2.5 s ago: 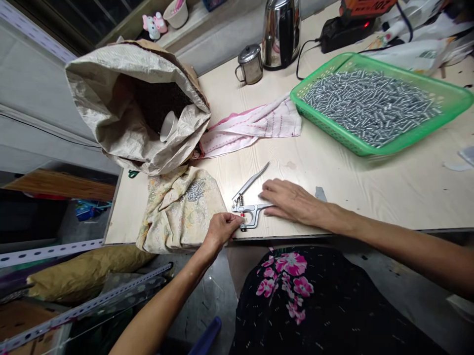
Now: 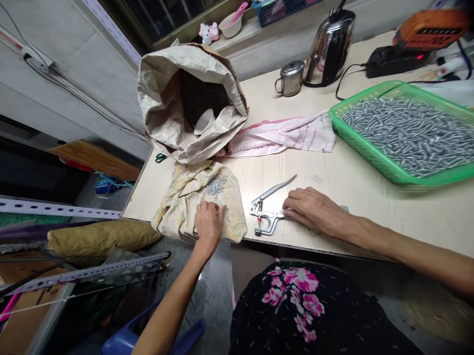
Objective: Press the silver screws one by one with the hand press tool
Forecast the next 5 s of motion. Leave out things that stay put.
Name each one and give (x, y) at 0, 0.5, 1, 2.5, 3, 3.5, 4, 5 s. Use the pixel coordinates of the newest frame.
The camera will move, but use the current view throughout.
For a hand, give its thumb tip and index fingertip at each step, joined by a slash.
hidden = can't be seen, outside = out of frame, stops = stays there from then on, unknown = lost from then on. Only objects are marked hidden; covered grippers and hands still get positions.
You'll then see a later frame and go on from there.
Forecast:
silver hand press tool: (270, 214) (267, 212) (275, 206) (272, 205) (272, 204) (273, 205) (284, 201) (273, 211)
small silver screw: hidden hidden (249, 207) (267, 216) (268, 216) (267, 215) (267, 218) (266, 222)
left hand: (223, 207)/(219, 209) (217, 204)/(218, 205) (250, 204)/(249, 208) (268, 214)/(265, 221) (268, 214)/(265, 222) (264, 208)/(262, 212) (287, 207)/(285, 197) (268, 220)/(257, 227)
right hand: (284, 211)/(287, 213) (284, 212)/(287, 216) (293, 206)/(295, 210) (291, 206)/(293, 205) (296, 209)/(282, 177) (296, 206)/(294, 190) (294, 204)/(294, 196) (297, 212)/(302, 214)

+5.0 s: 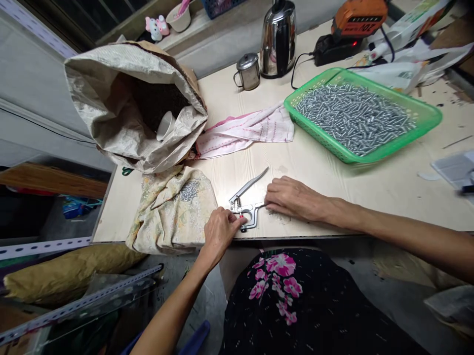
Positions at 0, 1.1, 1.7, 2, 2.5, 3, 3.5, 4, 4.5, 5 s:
silver hand press tool: (248, 207) hidden (241, 211) (242, 210) (245, 207) (245, 207) (245, 207) (239, 213) (245, 209) (245, 209)
small silver screw: (242, 220) (234, 201) hidden hidden hidden hidden hidden hidden hidden hidden
small silver screw: hidden hidden hidden hidden (197, 208) (190, 220) (206, 220) (220, 220) (234, 219) (238, 222)
left hand: (243, 218)/(234, 226) (231, 202)/(235, 198) (194, 186)/(197, 185) (194, 182)/(198, 185) (201, 209)/(203, 209) (193, 218)/(195, 222) (191, 216)/(187, 216) unknown

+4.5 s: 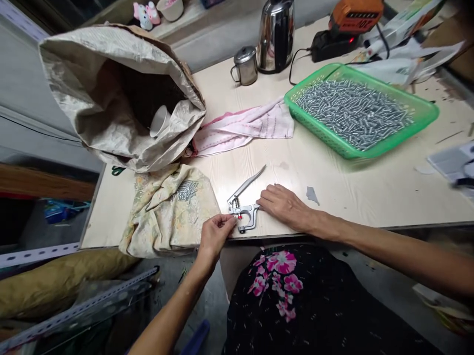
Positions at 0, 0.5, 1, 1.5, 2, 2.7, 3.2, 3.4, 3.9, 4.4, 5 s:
silver hand press tool: (247, 208) (247, 208) (248, 208) (247, 207) (248, 211) (252, 208) (266, 202) (267, 204) (244, 205) (251, 212) (244, 208)
small silver screw: (236, 219) (240, 221) (240, 222) (239, 223) (241, 227) hidden hidden hidden hidden hidden hidden
left hand: (239, 218)/(236, 221) (242, 219)/(239, 224) (238, 222)/(238, 227) (241, 221)/(236, 227) (242, 226)/(241, 231) (253, 216)/(247, 204) (264, 207)/(264, 199) (264, 207)/(263, 201) (279, 226)/(277, 212) (239, 232)/(241, 225) (194, 221)/(197, 221)
right hand: (261, 203)/(263, 208) (263, 203)/(265, 209) (263, 204)/(265, 210) (263, 207)/(263, 209) (267, 217)/(252, 184) (264, 211)/(265, 196) (271, 202)/(275, 201) (271, 204)/(274, 203) (262, 178)/(265, 178) (202, 209)/(203, 210) (262, 210)/(261, 211)

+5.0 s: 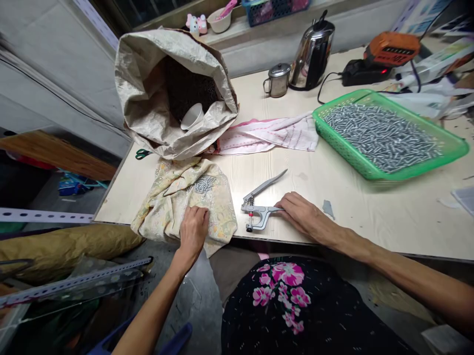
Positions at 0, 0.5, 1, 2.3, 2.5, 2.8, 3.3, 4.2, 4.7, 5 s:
silver hand press tool: (259, 208) (262, 200) (268, 193) (276, 200) (276, 201) (276, 201) (276, 202) (277, 202) (277, 210) (277, 212)
left hand: (208, 212)/(210, 213) (232, 205)/(231, 206) (242, 205)/(240, 207) (271, 210)/(265, 216) (271, 210)/(265, 217) (273, 210)/(264, 217) (274, 210)/(265, 217) (272, 213)/(265, 219) (275, 219)/(267, 229) (276, 220)/(267, 232)
right hand: (279, 212)/(277, 213) (279, 203)/(279, 205) (287, 196)/(283, 196) (293, 200)/(290, 202) (292, 201)/(290, 202) (292, 203)/(292, 204) (292, 202)/(292, 204) (290, 203)/(291, 201) (298, 205)/(297, 213) (297, 205)/(297, 214)

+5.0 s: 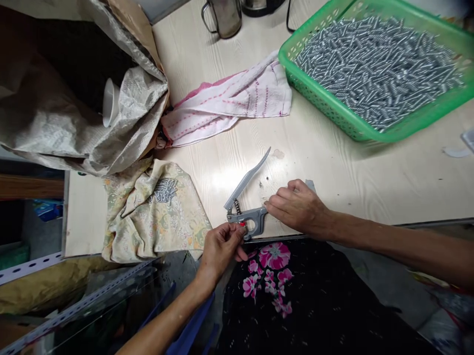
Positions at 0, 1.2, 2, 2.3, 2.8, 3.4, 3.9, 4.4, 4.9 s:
silver hand press tool: (251, 213) (251, 211) (267, 204) (269, 198) (271, 197) (247, 205) (246, 204) (269, 175) (269, 175)
left hand: (250, 226)/(245, 236) (251, 225)/(245, 236) (269, 214)/(267, 186) (269, 209)/(271, 188) (270, 202)/(268, 198) (224, 220)/(220, 224) (223, 227)/(227, 226) (241, 213)/(245, 214) (219, 213)/(228, 215)
right hand: (273, 200)/(275, 209) (269, 209)/(254, 183) (275, 210)/(268, 190) (283, 202)/(277, 192) (275, 194)/(280, 199) (268, 207)/(265, 199) (267, 200)/(265, 198) (295, 183)/(289, 180) (294, 180)/(290, 181)

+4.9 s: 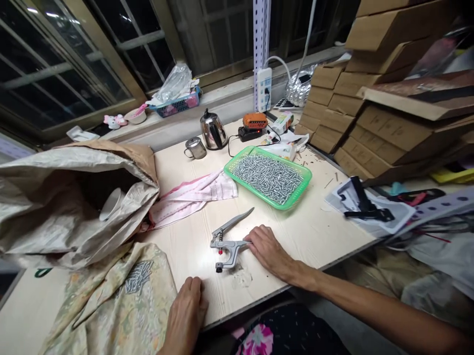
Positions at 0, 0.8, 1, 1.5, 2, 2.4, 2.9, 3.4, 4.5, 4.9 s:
silver hand press tool: (230, 243) (229, 264) (220, 278) (206, 279) (208, 277) (205, 278) (200, 277) (196, 286) (208, 274) (208, 276)
small silver screw: hidden hidden hidden hidden hidden hidden (134, 307) (182, 305) (203, 298) (204, 298)
left hand: (194, 292)/(202, 293) (127, 266)/(134, 263) (131, 292)/(138, 289) (144, 282)/(151, 281) (139, 280)/(140, 283) (141, 283)/(146, 282) (138, 311)/(142, 310) (182, 308)/(185, 305) (206, 292)/(204, 304) (208, 291)/(205, 304)
right hand: (248, 244)/(246, 245) (245, 260)/(242, 261) (236, 270)/(235, 270) (220, 269)/(221, 269) (222, 267)/(223, 265) (219, 271)/(217, 265) (136, 301)/(135, 305) (193, 280)/(189, 280) (228, 261)/(227, 270) (230, 260)/(228, 269)

